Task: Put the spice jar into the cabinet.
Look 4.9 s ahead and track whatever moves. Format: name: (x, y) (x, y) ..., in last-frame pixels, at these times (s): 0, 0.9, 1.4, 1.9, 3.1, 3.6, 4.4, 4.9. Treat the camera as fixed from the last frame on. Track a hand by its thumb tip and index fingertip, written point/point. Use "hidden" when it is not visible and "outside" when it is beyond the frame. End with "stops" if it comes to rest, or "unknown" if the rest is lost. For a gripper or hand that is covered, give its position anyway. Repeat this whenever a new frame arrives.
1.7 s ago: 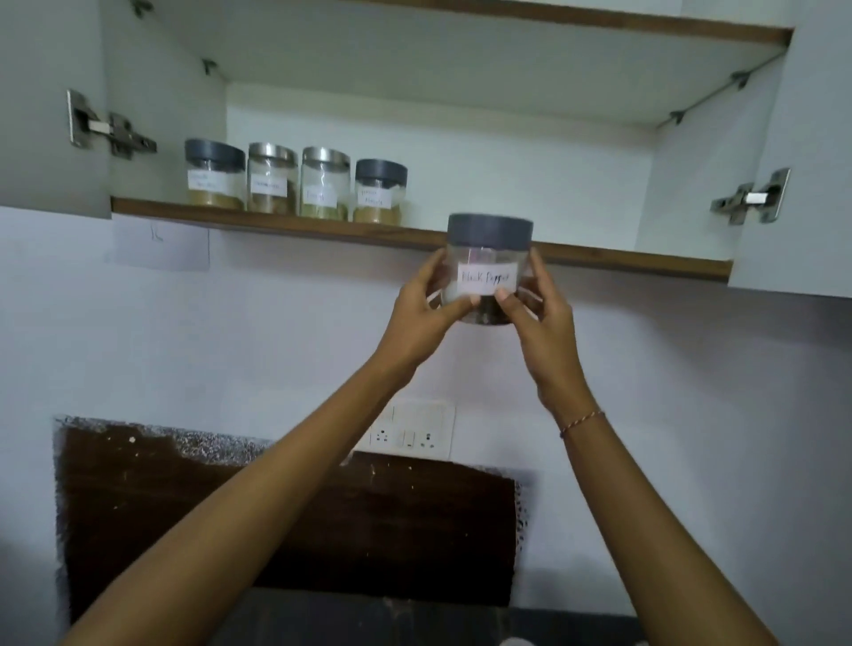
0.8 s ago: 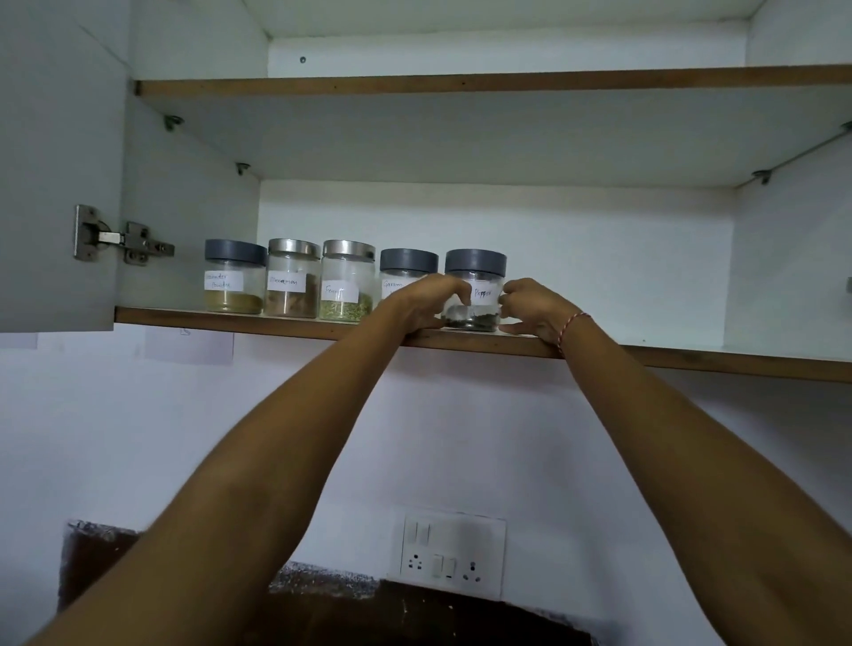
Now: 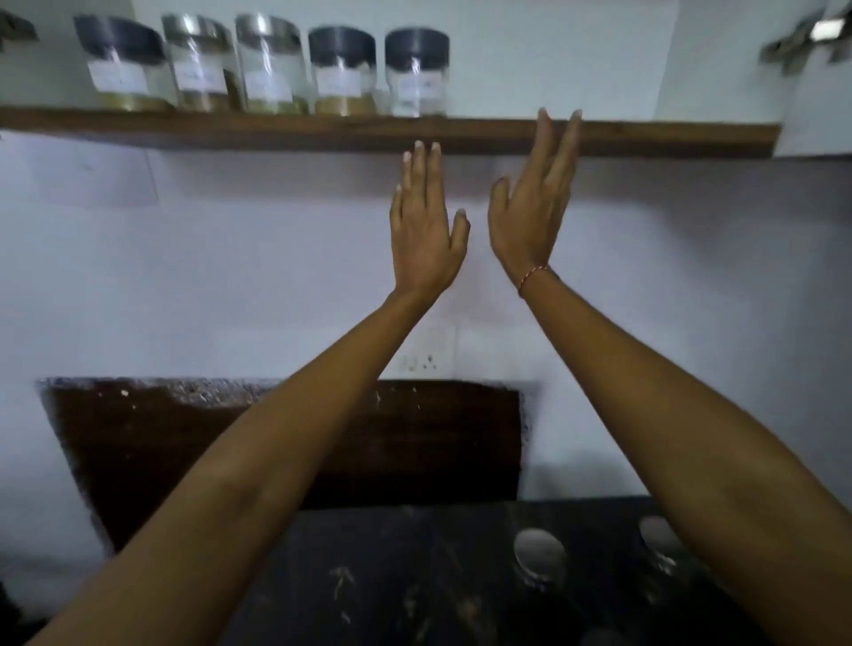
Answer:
steel-lidded cinnamon jar: hidden outside outside (607, 594) (542, 420) (552, 112) (497, 46) (497, 48)
left hand: (458, 208)/(427, 152) outside/(572, 627) outside/(578, 594) (605, 599)/(602, 564) (542, 437)/(519, 364) (543, 161)/(503, 117) (465, 92)/(482, 74) (460, 55)/(467, 32)
right hand: (507, 173)/(543, 115) outside/(643, 640) (585, 641)/(639, 620) (595, 609)/(614, 568) (559, 426)/(574, 368) (553, 158)/(568, 92) (497, 80)/(492, 63) (539, 56)/(535, 19)

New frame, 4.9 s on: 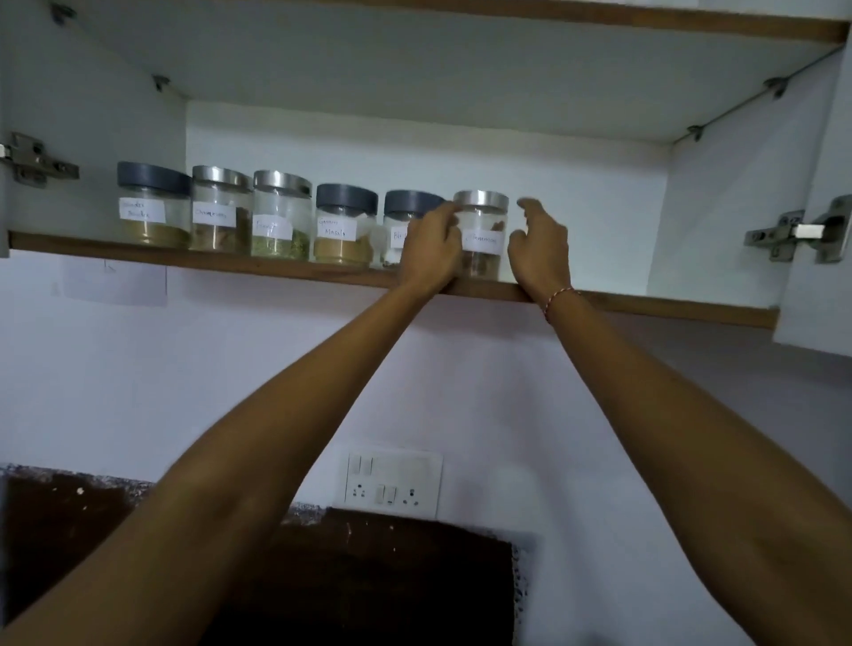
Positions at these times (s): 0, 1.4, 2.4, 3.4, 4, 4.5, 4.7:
steel-lidded cloves jar: hidden outside outside (543, 480) (566, 207) (545, 238) (544, 238)
left hand: (449, 228)/(459, 208) outside outside (522, 484)/(522, 444) (529, 223)/(528, 199) (525, 255)/(519, 239) (523, 246)/(519, 234)
right hand: (526, 232)/(525, 200) outside outside (542, 497)/(575, 438) (562, 229)/(583, 203) (546, 255)/(557, 235) (547, 259)/(558, 237)

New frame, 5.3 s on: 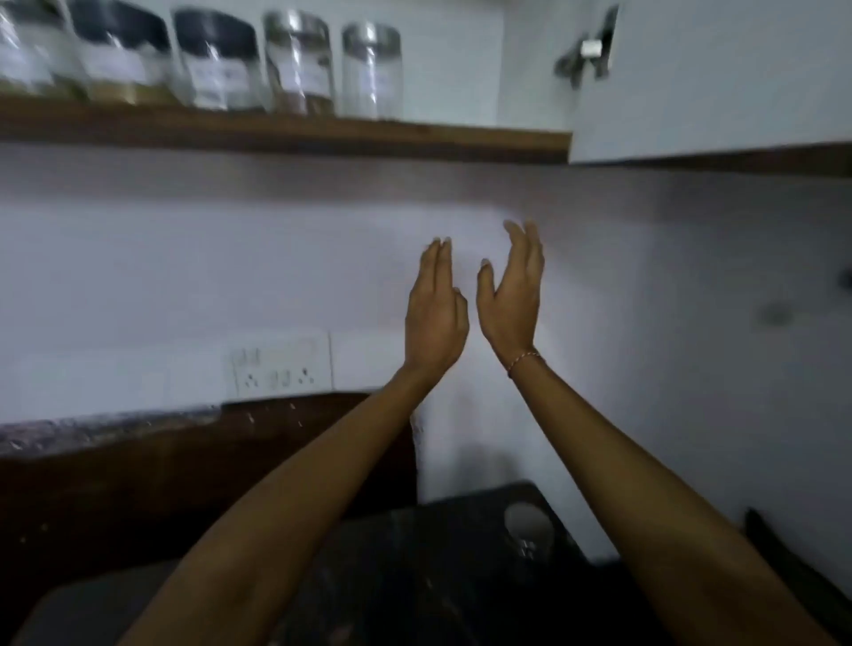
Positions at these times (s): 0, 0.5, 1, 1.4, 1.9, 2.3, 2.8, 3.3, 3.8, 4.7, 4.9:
red chilli powder jar: outside outside outside outside (564, 603) (514, 544) (494, 413) (499, 94) (448, 54) (436, 79) (436, 79)
left hand: (451, 287)/(440, 242) outside/(579, 616) outside outside/(577, 644) (542, 572)/(551, 557) (505, 546)/(490, 506) (492, 430)/(474, 387) (489, 105)/(469, 62) (423, 72)/(428, 57) (451, 179)/(459, 127) (461, 341)/(453, 299)
right hand: (488, 260)/(506, 226) outside/(684, 623) outside outside (533, 622)/(585, 564) (505, 580)/(540, 512) (486, 438)/(516, 381) (487, 125)/(525, 68) (436, 78)/(457, 55) (490, 108)/(518, 70) (492, 281)/(516, 247)

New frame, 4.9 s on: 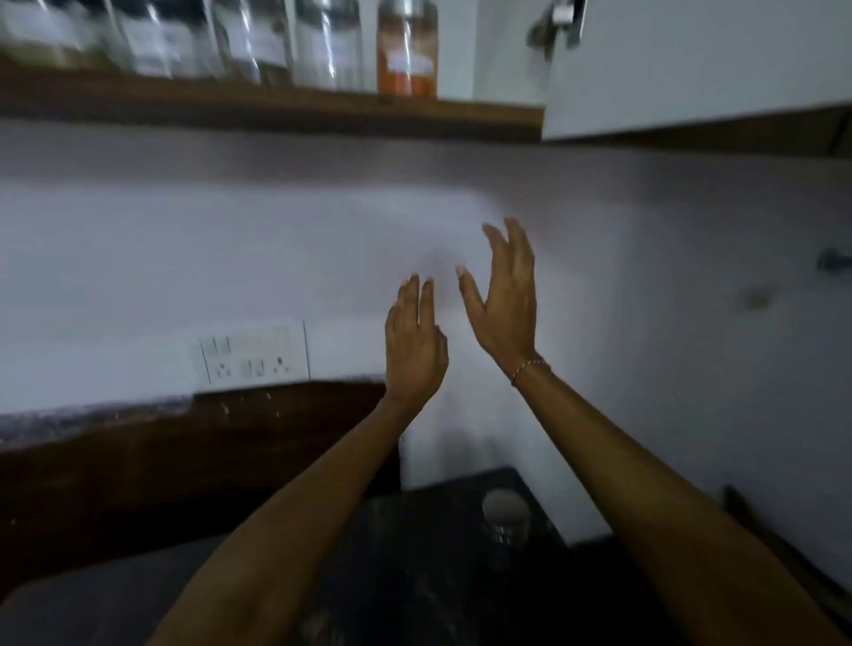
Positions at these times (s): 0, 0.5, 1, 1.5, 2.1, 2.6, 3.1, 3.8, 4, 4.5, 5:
steel-lidded black pepper jar: (506, 526) (506, 526) (495, 509) (450, 494) (399, 434) (400, 338) (459, 68) (472, 36) (471, 47) (465, 43) (465, 43)
left hand: (433, 327)/(425, 284) (482, 533)/(462, 481) (505, 532)/(466, 478) (450, 493)/(450, 462) (389, 446)/(387, 421) (382, 339)/(383, 327) (434, 68)/(433, 52) (435, 40)/(450, 51) (439, 50)/(450, 59) (430, 44)/outside (125, 64)/outside
right hand: (461, 265)/(487, 228) (509, 532)/(539, 484) (485, 518)/(503, 480) (457, 478)/(449, 473) (389, 451)/(422, 391) (419, 343)/(416, 317) (464, 96)/(472, 50) (470, 54)/(486, 22) (470, 65)/(484, 40) (473, 44)/(480, 20) (273, 55)/(284, 5)

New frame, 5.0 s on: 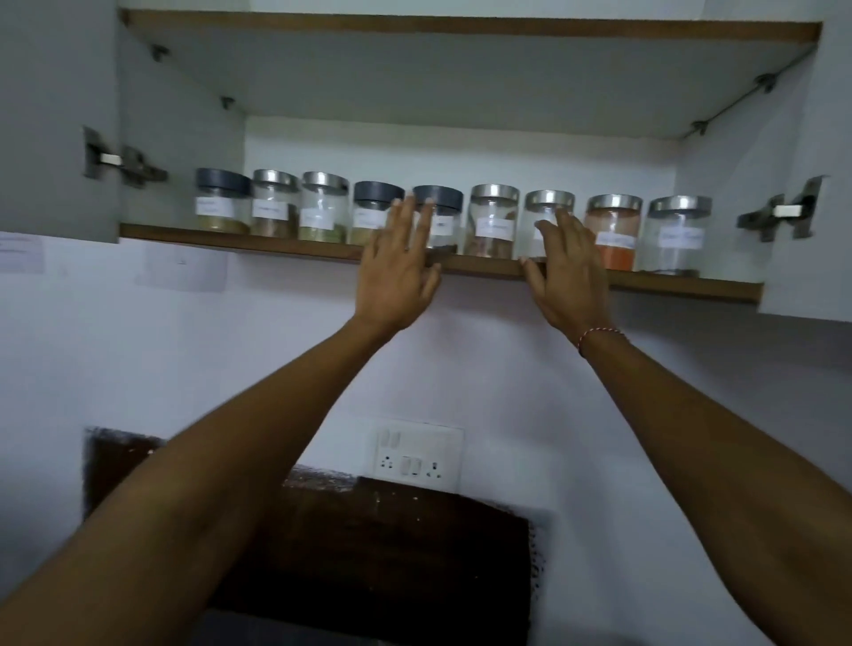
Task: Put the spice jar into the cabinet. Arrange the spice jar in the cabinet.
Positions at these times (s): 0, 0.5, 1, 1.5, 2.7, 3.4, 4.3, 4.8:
grey-lidded coriander powder jar: (222, 201) (222, 201) (224, 205) (241, 214) (252, 219) stops
steel-lidded brown spice jar: (274, 204) (274, 204) (277, 209) (286, 215) stops
grey-lidded garam masala jar: (374, 213) (374, 213) (374, 213) (374, 213) (374, 213) (374, 213) (352, 224) (358, 225)
left hand: (437, 259)/(423, 198) (186, 200)/(165, 143) (208, 199)/(206, 145) (226, 192)/(236, 181) (241, 195)/(254, 185) (313, 172)/(322, 161) (320, 194)/(326, 184) (328, 198)/(336, 189)
right hand: (528, 254)/(541, 222) (293, 203)/(284, 154) (272, 211)/(264, 161) (283, 199)/(279, 182) (287, 195)/(286, 186) (366, 182)/(381, 166) (352, 208)/(357, 196) (363, 210)/(364, 198)

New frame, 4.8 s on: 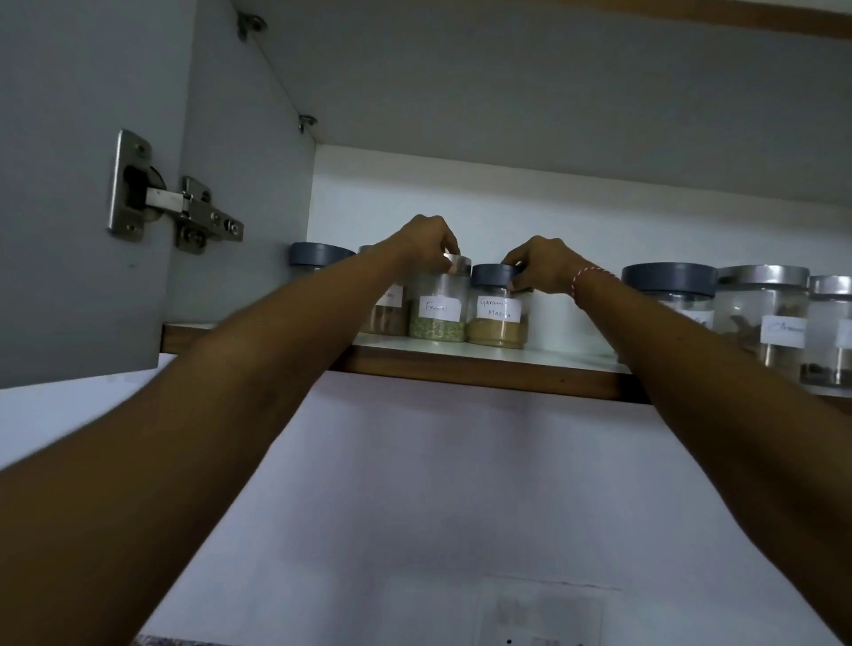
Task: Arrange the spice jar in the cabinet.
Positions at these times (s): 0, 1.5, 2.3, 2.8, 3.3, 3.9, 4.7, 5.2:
grey-lidded black pepper jar: (670, 306) (629, 317) (573, 316) (593, 301) stops
steel-lidded cinnamon jar: (762, 324) (705, 321) (623, 318) (626, 329) stops
steel-lidded cloves jar: (831, 333) (831, 333) (831, 333) (831, 333) (831, 333) (802, 333) (698, 329) (703, 328)
red chilli powder jar: outside outside outside outside outside outside (739, 332) (735, 330)
left hand: (450, 265)/(454, 251) (634, 286)/(626, 276) (568, 288)/(565, 282) (629, 271)/(621, 245) (829, 256)/(793, 221) (806, 291)/(796, 275) (705, 291)/(696, 274) (710, 293)/(696, 261)
right hand: (511, 286)/(501, 267) (743, 295)/(720, 266) (641, 297)/(635, 282) (672, 312)/(653, 256) outside outside (771, 308)/(746, 288) (768, 304)/(747, 288)

